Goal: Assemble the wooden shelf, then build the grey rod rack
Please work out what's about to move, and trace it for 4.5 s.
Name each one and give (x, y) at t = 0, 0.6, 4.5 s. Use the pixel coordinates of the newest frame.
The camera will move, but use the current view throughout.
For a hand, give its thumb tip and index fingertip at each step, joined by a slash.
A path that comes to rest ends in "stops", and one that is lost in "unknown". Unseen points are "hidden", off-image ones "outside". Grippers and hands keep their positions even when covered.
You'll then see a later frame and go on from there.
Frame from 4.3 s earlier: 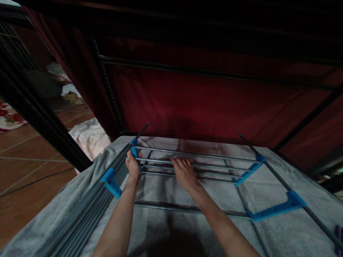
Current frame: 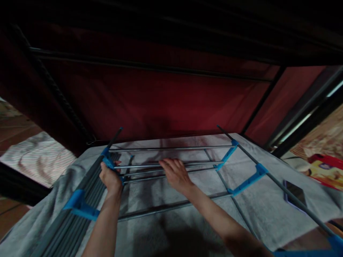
left hand: (101, 163)/(118, 163) (103, 161)/(109, 157) (127, 180)/(122, 185)
right hand: (167, 169)/(159, 161) (162, 159)/(157, 156) (220, 172)/(218, 167)

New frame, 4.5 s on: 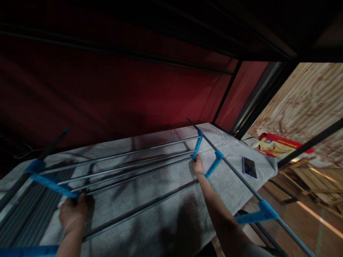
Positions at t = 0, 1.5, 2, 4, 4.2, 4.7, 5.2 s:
grey rod rack with blue brackets: (153, 187) (156, 186) (157, 183) (146, 190) (146, 189) (148, 186) (146, 191)
grey metal rod: (142, 162) (142, 162) (142, 162) (142, 162) (142, 162) (137, 166) (139, 166)
left hand: (88, 193)/(80, 201) (148, 178)/(154, 169) (166, 160)/(169, 156) (149, 179)/(154, 174) (152, 174)/(157, 166) (163, 163)/(165, 160) (157, 165)/(158, 161)

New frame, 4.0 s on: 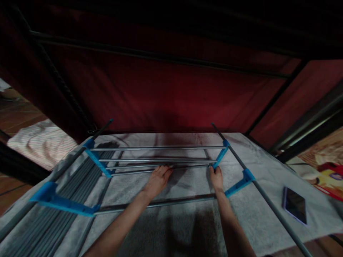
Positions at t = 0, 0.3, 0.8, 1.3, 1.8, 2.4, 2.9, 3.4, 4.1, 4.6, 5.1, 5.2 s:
grey rod rack with blue brackets: (163, 184) (164, 184) (166, 182) (163, 185) (167, 184) (172, 182) stops
left hand: (169, 176)/(174, 172) (172, 171)/(177, 166) (184, 164)/(186, 161) (178, 164)/(179, 161) (178, 166)/(177, 163) (214, 163)/(214, 162) (216, 160)/(214, 161) (218, 158)/(215, 159) (218, 158)/(217, 156) (190, 168)/(199, 163) (188, 167)/(190, 162) (189, 167)/(191, 163)
right hand: (212, 167)/(213, 168) (213, 164)/(214, 163) (215, 162)/(216, 158) (216, 163)/(215, 160) (216, 163)/(215, 161) (216, 163)/(215, 158) (215, 162)/(215, 157) (215, 161)/(215, 156) (215, 162)/(214, 157) (212, 172)/(217, 163) (213, 168)/(212, 163) (213, 168)/(212, 163)

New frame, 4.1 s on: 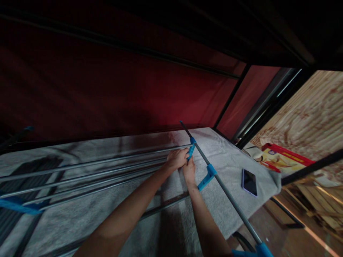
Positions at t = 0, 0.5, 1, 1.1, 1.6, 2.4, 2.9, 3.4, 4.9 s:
left hand: (188, 156)/(188, 155) (160, 174)/(169, 166) (159, 171)/(162, 165) (160, 171)/(163, 166) (160, 171)/(163, 168) (160, 171)/(163, 166) (161, 171)/(163, 167) (160, 171)/(162, 168) (159, 175)/(163, 168)
right hand: (187, 160)/(186, 156) (185, 171)/(189, 161) (186, 166)/(185, 162) (186, 167)/(185, 162) (184, 168)/(184, 163) stops

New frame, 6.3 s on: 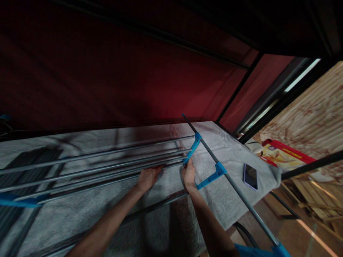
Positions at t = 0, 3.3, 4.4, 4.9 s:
grey rod rack with blue brackets: (147, 188) (142, 191) stops
left hand: (159, 172)/(163, 166) (167, 148)/(167, 143) (163, 152)/(168, 147) (162, 153)/(168, 147)

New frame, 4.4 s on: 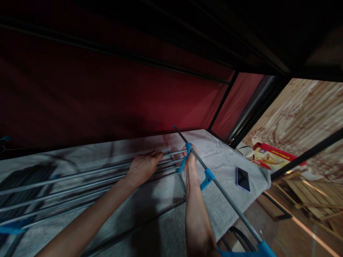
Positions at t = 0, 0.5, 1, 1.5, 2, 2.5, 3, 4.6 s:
grey rod rack with blue brackets: (138, 200) (137, 201) (136, 202) (112, 215) (114, 215) (114, 215) (127, 211) (137, 203)
left hand: (158, 160)/(163, 155) (157, 161)/(162, 156) (157, 161)/(162, 159) (152, 166)/(154, 156) outside outside outside unknown

